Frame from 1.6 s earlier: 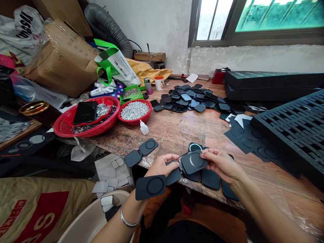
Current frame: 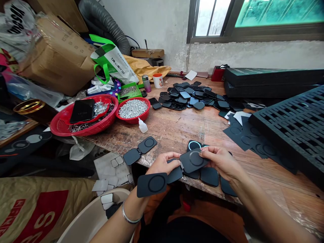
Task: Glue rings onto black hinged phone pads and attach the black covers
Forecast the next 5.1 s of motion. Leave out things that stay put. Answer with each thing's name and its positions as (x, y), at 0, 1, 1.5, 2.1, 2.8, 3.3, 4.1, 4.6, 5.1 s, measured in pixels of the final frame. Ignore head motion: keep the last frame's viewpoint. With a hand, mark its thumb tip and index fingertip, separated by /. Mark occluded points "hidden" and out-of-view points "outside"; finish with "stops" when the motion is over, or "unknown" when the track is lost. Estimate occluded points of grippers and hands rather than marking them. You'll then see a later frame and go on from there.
black hinged phone pad: (182, 167) (183, 165) (181, 166) (129, 147) stops
black hinged phone pad: (193, 163) (193, 163) (193, 163) (193, 163) (193, 163) (193, 163) (194, 158) (182, 156) (183, 163)
black cover with embossed ring: (193, 160) (192, 158) (190, 159) (135, 140) stops
black cover with embossed ring: (152, 184) (157, 189) (155, 192) (109, 168) (170, 169) (181, 174) (207, 150) stops
left hand: (181, 163)/(184, 160) (183, 159)/(184, 158) (180, 159)/(184, 158) (128, 143)/(128, 142) (190, 143)/(185, 136) (192, 139)/(184, 129) (194, 167)/(190, 142) (178, 156)/(181, 151) (184, 158)/(183, 157)
right hand: (198, 153)/(203, 157) (201, 151)/(202, 155) (197, 152)/(206, 149) (203, 145)/(206, 155) (187, 167)/(185, 170) (198, 191)/(194, 195) (219, 151)/(221, 156) (218, 146)/(218, 151) (220, 145)/(219, 147)

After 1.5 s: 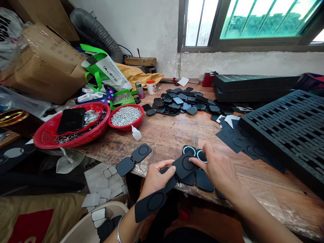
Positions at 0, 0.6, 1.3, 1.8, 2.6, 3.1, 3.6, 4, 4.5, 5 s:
black hinged phone pad: (176, 174) (123, 157) stops
black hinged phone pad: (188, 167) (188, 167) (188, 167) (188, 167) (189, 164) (177, 163) (178, 171) (182, 175) stops
black cover with embossed ring: (185, 165) (129, 149) stops
black cover with embossed ring: (150, 205) (100, 181) (165, 178) (175, 184) (201, 156) (200, 154) (202, 154) (193, 165) stops
left hand: (176, 167)/(179, 165) (122, 152)/(121, 152) (184, 150)/(179, 142) (186, 145)/(178, 135) (190, 173)/(185, 148) (174, 164)/(177, 157) (179, 166)/(178, 164) (184, 167)/(187, 164) stops
right hand: (192, 158)/(201, 155) (198, 150)/(201, 161) (182, 175)/(180, 178) (193, 200)/(189, 205) (213, 156)/(214, 161) (211, 152)/(212, 156) (213, 150)/(212, 152) (203, 158)/(203, 163) stops

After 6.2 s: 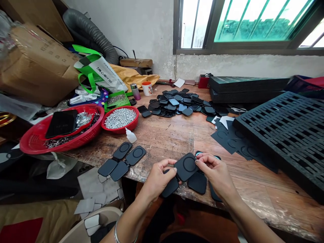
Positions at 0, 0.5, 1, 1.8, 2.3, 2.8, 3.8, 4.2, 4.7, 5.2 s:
black hinged phone pad: (178, 176) (179, 177) (181, 177) (178, 176) (134, 164) (128, 162) (117, 158) stops
black hinged phone pad: (198, 173) (198, 173) (198, 173) (198, 173) (198, 173) (198, 173) (187, 163) (173, 168) stops
black cover with embossed ring: (186, 166) (187, 166) (189, 167) (186, 165) (141, 153) (135, 152) (125, 149) stops
black die-cut cover sheet: hidden hidden hidden hidden hidden hidden (221, 130) (210, 142) (184, 175) (180, 163)
left hand: (179, 169)/(180, 165) (180, 169)/(181, 165) (181, 170)/(183, 165) (179, 170)/(181, 164) (129, 158)/(131, 156) unknown
right hand: (196, 160)/(199, 165) (200, 166)/(202, 170) (202, 160)/(204, 166) (194, 161)/(202, 156) (199, 151)/(197, 160) (220, 160)/(221, 162) (218, 138)/(222, 129) (218, 131)/(216, 130) (183, 159)/(180, 159) (187, 155)/(185, 148)

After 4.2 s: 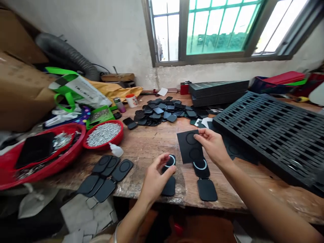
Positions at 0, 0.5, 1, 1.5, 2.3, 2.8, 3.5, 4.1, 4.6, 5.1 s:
black die-cut cover sheet: (190, 146) (168, 182) (164, 172) (163, 182) (165, 195) (163, 196) (160, 191) (161, 205) (164, 198) (164, 196)
left hand: (174, 166)/(170, 156) (166, 170)/(165, 169) (158, 175)/(156, 167) (154, 176)/(157, 173) (162, 185)/(163, 184) (163, 183)/(164, 184) (155, 180)/(158, 175) (163, 189)/(166, 188) stops
right hand: (195, 135)/(195, 134) (166, 167)/(164, 167) (169, 163)/(169, 155) (165, 172)/(165, 168) (164, 180)/(167, 183) (164, 179)/(167, 182) (163, 171)/(165, 167) (164, 181)/(167, 185) (166, 183)/(166, 184) (164, 184)/(166, 184)

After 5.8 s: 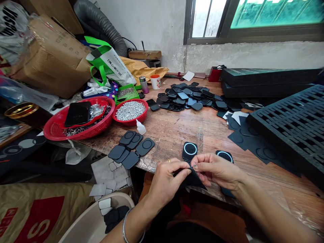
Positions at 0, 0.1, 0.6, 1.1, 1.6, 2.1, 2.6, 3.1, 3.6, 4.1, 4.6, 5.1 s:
black die-cut cover sheet: (191, 179) (192, 180) (188, 177) (189, 180) (191, 184) (194, 191) (197, 199) (194, 191) (200, 206) (201, 207) (200, 199) (202, 205)
left hand: (190, 170)/(194, 171) (191, 171)/(196, 171) (187, 165)/(187, 165) (190, 166)/(193, 163) (190, 167)/(192, 164) (193, 171)/(194, 168) (195, 178)/(198, 177) (195, 172)/(196, 170) (200, 184)/(202, 182) (201, 185)/(203, 182) (200, 179)/(201, 178) (202, 181)/(202, 180)
right hand: (193, 168)/(194, 170) (193, 169)/(194, 171) (199, 159)/(198, 158) (197, 166)/(191, 164) (196, 167)/(190, 166) (198, 167)/(196, 172) (202, 172)/(202, 177) (200, 171)/(195, 169) (207, 178)/(206, 182) (208, 179)/(207, 181) (205, 174)/(203, 179) (206, 176)/(208, 184)

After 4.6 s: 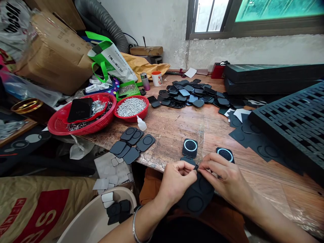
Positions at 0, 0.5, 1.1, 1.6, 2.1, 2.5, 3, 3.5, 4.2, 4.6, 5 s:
black die-cut cover sheet: (197, 194) (199, 199) (200, 180) (188, 178) (168, 127) stops
black cover with embossed ring: hidden hidden (208, 174) (198, 168) (211, 138) (209, 169) (200, 172) (202, 174) (200, 178) (204, 189) (204, 193)
left hand: (198, 174)/(199, 174) (201, 177)/(201, 176) (194, 177)/(195, 172) (188, 165)/(190, 158) (170, 130)/(167, 120) (206, 175)/(203, 164) (206, 170)/(200, 163) (202, 164)/(202, 160) (203, 167)/(202, 165) (203, 176)/(206, 174) (204, 181)/(207, 179)
right hand: (203, 169)/(202, 174) (205, 172)/(206, 179) (203, 158)/(204, 158) (200, 156)/(198, 162) (220, 139)/(217, 138) (205, 158)/(201, 156) (206, 160)/(203, 158) (206, 164)/(201, 159) (206, 168)/(202, 165) (208, 171)/(209, 176) (211, 177)/(211, 179)

